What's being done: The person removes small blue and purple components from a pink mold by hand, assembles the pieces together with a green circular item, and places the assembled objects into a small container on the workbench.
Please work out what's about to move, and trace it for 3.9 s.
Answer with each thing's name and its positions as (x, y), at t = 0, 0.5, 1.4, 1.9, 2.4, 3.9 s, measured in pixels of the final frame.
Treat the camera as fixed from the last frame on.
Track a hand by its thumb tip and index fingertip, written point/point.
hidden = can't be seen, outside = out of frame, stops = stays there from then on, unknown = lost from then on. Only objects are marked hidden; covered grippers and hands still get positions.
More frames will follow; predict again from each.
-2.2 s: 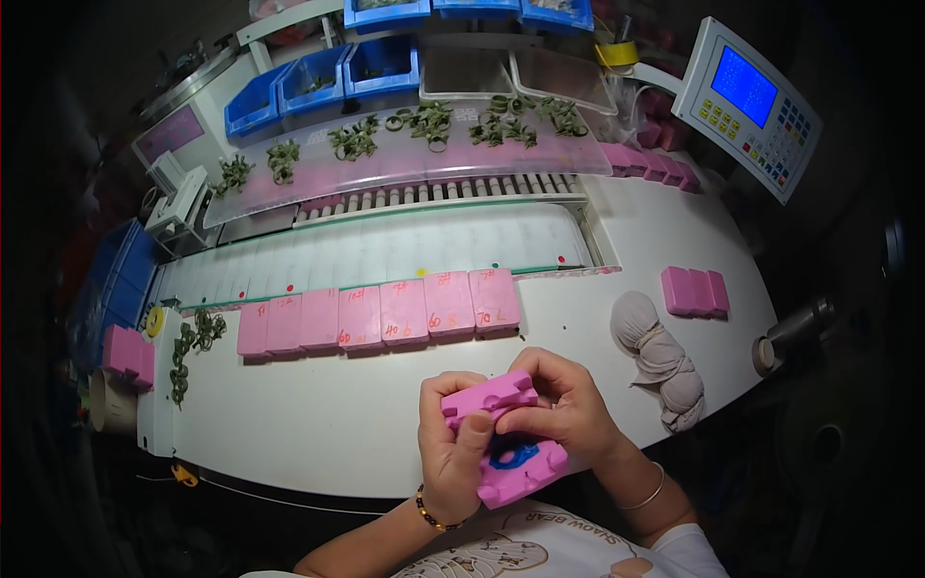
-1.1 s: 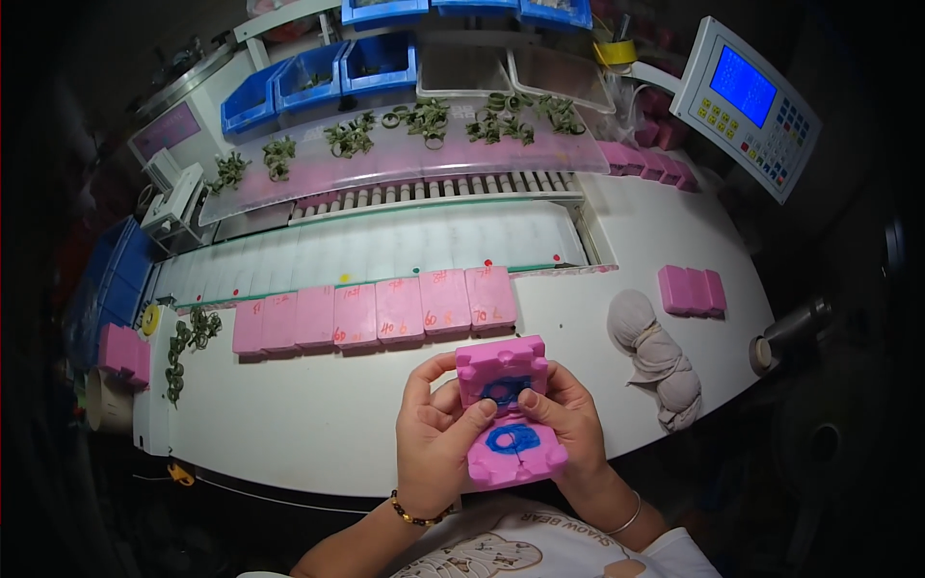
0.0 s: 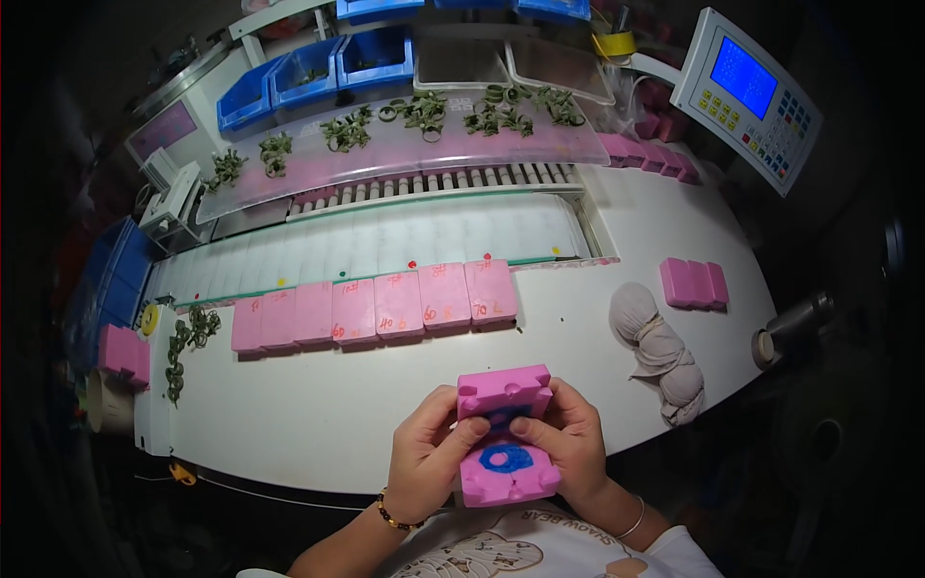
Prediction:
pink mold with blue cavity: (507, 435) (506, 444) (492, 495) (499, 508) (501, 512) (474, 418)
left hand: (482, 418)/(488, 396) (472, 429)/(483, 405) (479, 496)/(486, 471) (480, 513)/(487, 491) (478, 512)/(485, 488) (439, 423)/(451, 400)
right hand: (514, 423)/(515, 389) (516, 440)/(507, 402) (508, 502)/(508, 474) (509, 521)/(506, 486) (517, 518)/(511, 490) (552, 412)/(490, 385)

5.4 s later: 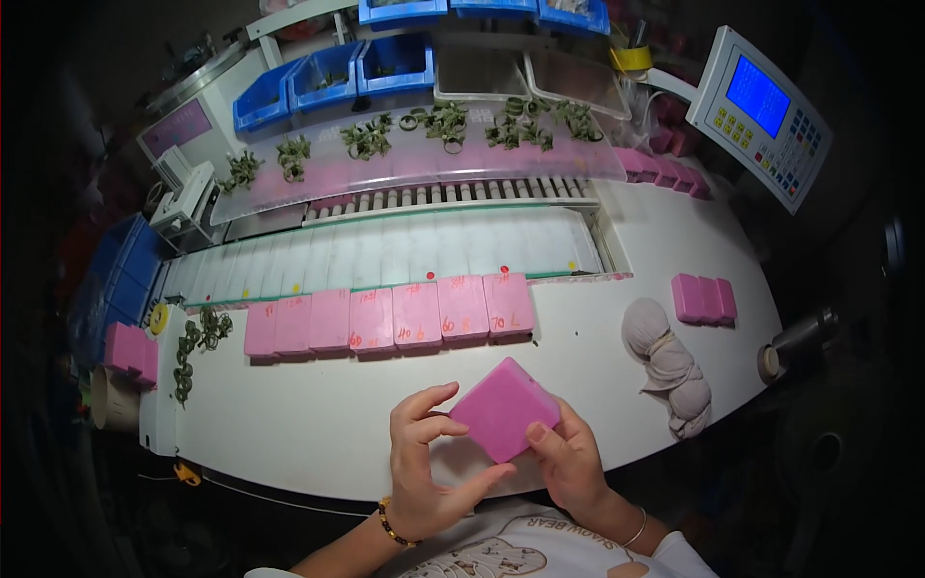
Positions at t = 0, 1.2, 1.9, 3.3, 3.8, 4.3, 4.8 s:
pink mold with blue cavity: (504, 410) (346, 249) (210, 239) stops
bunch of three pink molds: (704, 298) (704, 298) (694, 303) (409, 300) (380, 312) stops
left hand: (506, 468)/(459, 423) (361, 270)/(328, 248) (352, 316)/(334, 281) (385, 463)/(370, 434) (372, 460)/(361, 429) (611, 305)/(618, 251) (619, 193)/(609, 154)
right hand: (530, 425)/(514, 394) (550, 414)/(563, 360) (698, 339)/(723, 274) (398, 358)/(378, 278) (511, 307)/(504, 227) (687, 230)/(712, 221) (683, 181)/(697, 172)

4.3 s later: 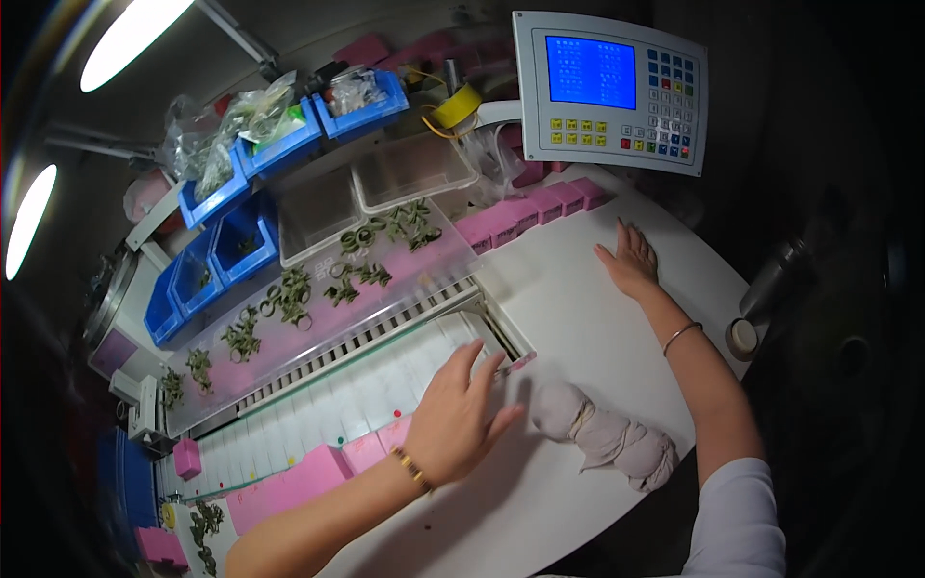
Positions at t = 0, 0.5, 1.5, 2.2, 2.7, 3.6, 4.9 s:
long row of pink molds: (526, 212) (530, 213) (622, 298) (609, 323) stops
left hand: (509, 408)/(494, 352) (505, 253)/(477, 220) (621, 333)/(588, 299) outside/(377, 554) outside/(315, 576) outside outside/(310, 577)
right hand: (596, 247)/(620, 219) (574, 192)/(585, 174) (650, 249)/(649, 245) (630, 425)/(627, 400) (538, 526)/(531, 522) (540, 531)/(534, 524) (522, 537)/(527, 533)

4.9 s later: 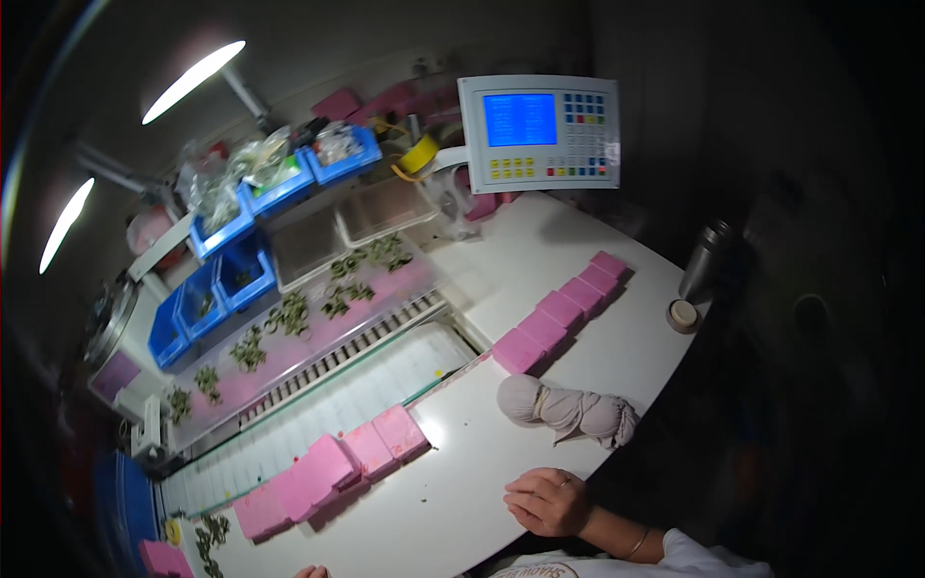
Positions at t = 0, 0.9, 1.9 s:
left hand: outside/(321, 572) outside/(329, 569) (376, 577)/(324, 563)
right hand: (513, 502)/(516, 498) (527, 490)/(548, 499) (586, 426)/(591, 423)

